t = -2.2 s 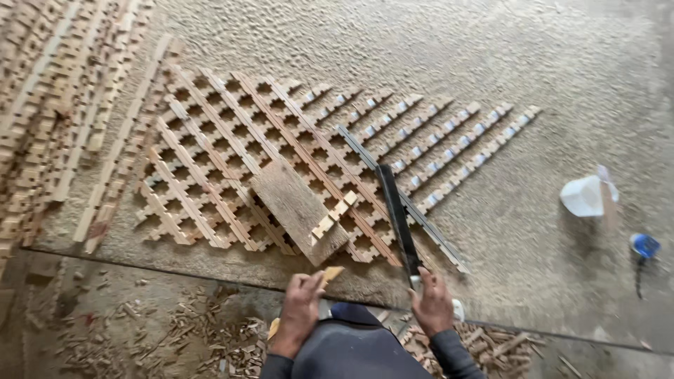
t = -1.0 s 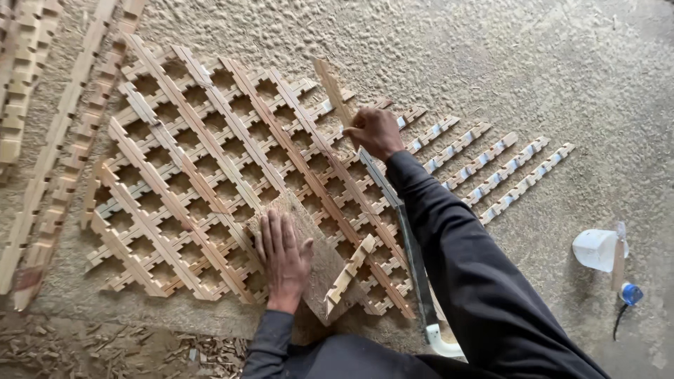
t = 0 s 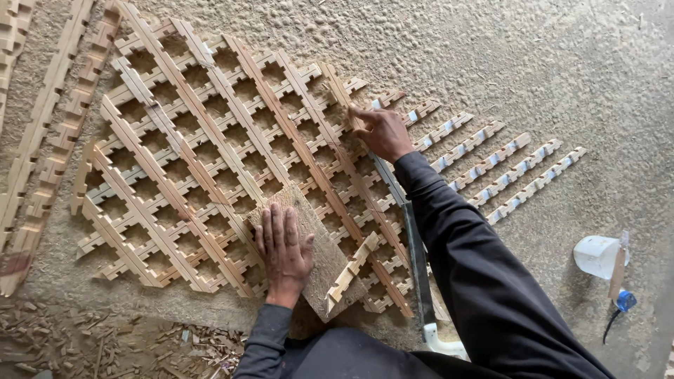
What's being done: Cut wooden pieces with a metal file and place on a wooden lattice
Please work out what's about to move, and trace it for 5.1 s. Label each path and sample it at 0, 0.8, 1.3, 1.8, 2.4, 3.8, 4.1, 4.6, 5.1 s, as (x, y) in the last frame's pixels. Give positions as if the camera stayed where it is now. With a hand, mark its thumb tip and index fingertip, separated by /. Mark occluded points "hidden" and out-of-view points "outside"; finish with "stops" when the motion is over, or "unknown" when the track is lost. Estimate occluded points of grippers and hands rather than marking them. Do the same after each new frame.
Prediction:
flat rectangular wooden block: (315, 253) (315, 253) (315, 253) (312, 258) (343, 226) (374, 178) (433, 273) (384, 297) (330, 246)
short pale notched wooden offcut: (353, 272) (353, 272) hidden hidden hidden (341, 275) (334, 246) (312, 282) (228, 329)
left hand: (312, 237)/(290, 210) (317, 242)/(297, 214) (383, 334)/(370, 324) (332, 219)/(270, 199) (365, 243)/(281, 197) (326, 286)/(317, 256) (370, 270)/(360, 266) (318, 305)/(304, 284) (240, 353)/(223, 332)
right hand: (356, 135)/(350, 112) (345, 143)/(350, 123) (360, 260)/(365, 241) (339, 285)/(344, 279) (354, 259)/(368, 207) (378, 195)/(403, 143) (427, 288)/(457, 242) (384, 312)/(400, 263) (332, 256)/(338, 234)

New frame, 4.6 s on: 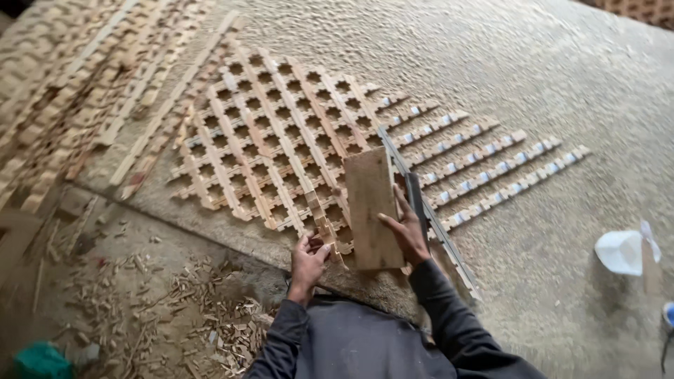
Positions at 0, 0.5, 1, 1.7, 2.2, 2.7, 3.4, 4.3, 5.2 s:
hand saw with white handle: (418, 216) (418, 216) (418, 216) (418, 216) (418, 216) (418, 216) (418, 216) (418, 216) (437, 260)
flat rectangular wooden block: (374, 208) (343, 197) (348, 187) stops
short pale notched wooden offcut: (324, 226) (253, 244) (160, 157) (175, 148) stops
long notched wooden strip: (175, 98) (175, 98) (175, 98) (175, 98) (174, 82) (189, 82) (188, 93) (266, 141) (302, 158)
left hand: (328, 247)/(318, 230) (258, 267)/(249, 250) (160, 179)/(159, 166) (166, 167)/(163, 156) (154, 145)/(148, 155) (166, 114)/(151, 96) (174, 143)/(163, 136) (303, 183)/(307, 190) (353, 199)/(336, 178)
right hand: (373, 220)/(389, 184) (343, 205)/(349, 188) (337, 208)/(346, 189) (343, 210)/(352, 189) (345, 210)/(351, 190) (342, 208)/(347, 190) (343, 207)/(345, 189) (347, 206)/(345, 195) (432, 293)/(448, 282)

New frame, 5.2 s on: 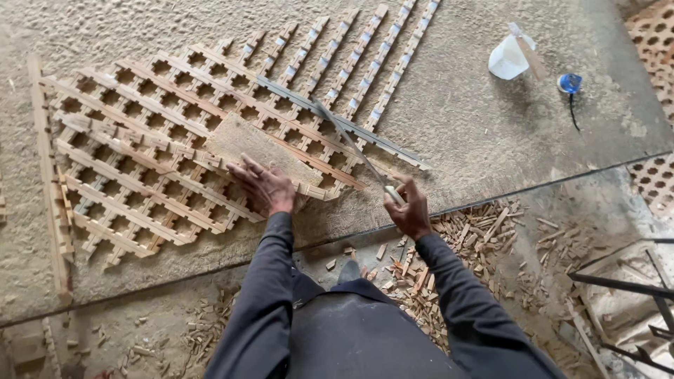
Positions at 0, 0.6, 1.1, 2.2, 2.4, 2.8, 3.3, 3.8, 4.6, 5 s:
hand saw with white handle: (369, 165) (305, 189) (333, 231) (330, 233) (311, 193) (333, 230) (334, 236) (325, 220) (310, 192) (377, 206)
left hand: (271, 163)/(241, 154) (265, 169)/(247, 157) (265, 171)/(244, 153) (262, 168)/(247, 150) (263, 166)/(247, 151) (263, 168)/(247, 152) (266, 176)/(245, 157) (273, 155)/(241, 153) (265, 169)/(243, 155) (268, 159)/(246, 151)
right hand: (386, 195)/(393, 178) (324, 231)/(318, 207) (364, 283)/(359, 262) (365, 291)/(360, 274) (334, 242)/(328, 219) (367, 288)/(360, 269) (368, 292)/(365, 274) (353, 275)/(350, 256) (334, 241)/(333, 220) (399, 269)/(399, 245)

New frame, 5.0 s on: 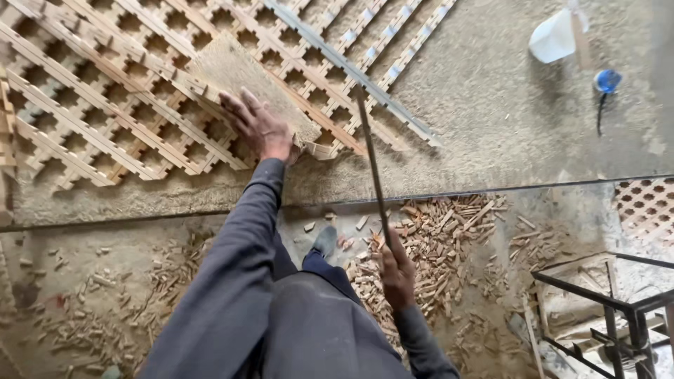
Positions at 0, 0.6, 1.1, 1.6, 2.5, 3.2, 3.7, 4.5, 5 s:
hand saw with white handle: (375, 179) (443, 209) (438, 217) (366, 190) (292, 161) (271, 147) (262, 128) (273, 144) (262, 124)
long notched wooden strip: (163, 72) (149, 73) (180, 63) (264, 193) (257, 235) (269, 160) (273, 155) (274, 150) (274, 148)
left hand: (261, 103)/(237, 88) (313, 138)/(293, 130) (252, 160)/(236, 144) (250, 314)/(251, 289) (253, 171)/(256, 177) (269, 160)/(270, 162) stops
right hand: (386, 251)/(391, 225) (435, 279)/(446, 255) (428, 286)/(438, 263) (382, 246)/(383, 220) (322, 216)/(317, 194) (297, 210)/(293, 184) (292, 191)/(285, 166) (299, 206)/(294, 179) (287, 187)/(283, 164)

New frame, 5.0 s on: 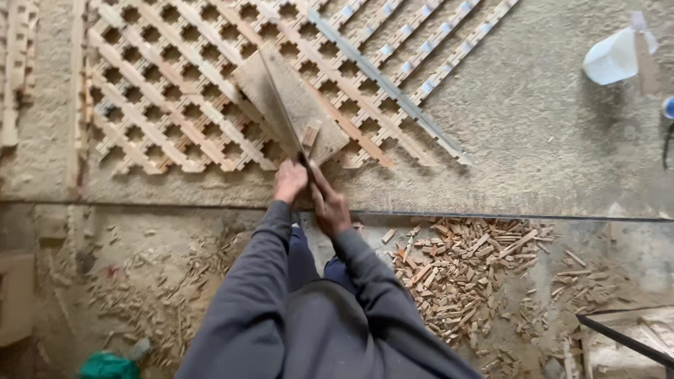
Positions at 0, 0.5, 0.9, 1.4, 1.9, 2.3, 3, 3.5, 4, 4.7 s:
hand saw with white handle: (293, 126) (291, 129) (316, 186) (339, 227) (295, 145) (288, 126) (396, 250) (414, 234) (362, 142) (353, 112)
long notched wooden strip: (304, 151) (303, 149) (306, 154) (304, 150) (303, 147) (304, 150) (304, 148) (259, 200) (207, 260) (146, 83)
left hand: (297, 162)/(296, 165) (294, 159)/(297, 162) (298, 164)/(300, 168) (296, 155)/(302, 162) (296, 156)/(301, 160) (295, 160)/(300, 162) (299, 143)/(302, 157) (322, 131)/(335, 125) (256, 210)/(261, 225) (235, 177)/(262, 151)
right hand: (310, 188)/(309, 166) (309, 185)/(306, 162) (330, 239)/(328, 213) (361, 285)/(357, 259) (318, 205)/(314, 179) (308, 188)/(304, 164) (410, 317)/(416, 292) (415, 308)/(423, 284) (362, 208)/(368, 182) (365, 150)/(359, 130)

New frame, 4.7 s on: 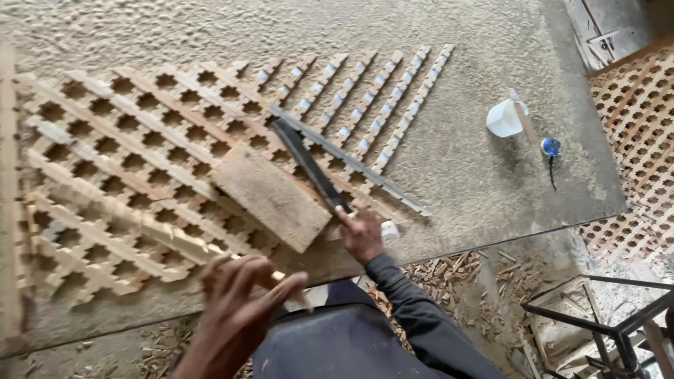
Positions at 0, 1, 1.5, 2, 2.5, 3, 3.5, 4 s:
hand saw with white handle: (329, 192) (341, 182) stops
long notched wooden strip: (174, 237) (388, 167) (395, 163) (386, 159) (383, 156) (381, 157) (379, 160) (400, 163)
left hand: (271, 302)/(300, 277) (297, 110)/(282, 118) (346, 128)/(323, 120) (359, 154)/(345, 135) (355, 167)/(345, 139) (356, 170)/(351, 145) (355, 161)/(350, 148) (291, 177)/(235, 184)
right hand: (346, 223)/(337, 207) (457, 216)/(462, 203) (448, 219)/(449, 211) (445, 214)/(448, 206) (480, 201)/(486, 193) (411, 192)/(410, 178) (407, 187)/(403, 178) (450, 213)/(455, 198)

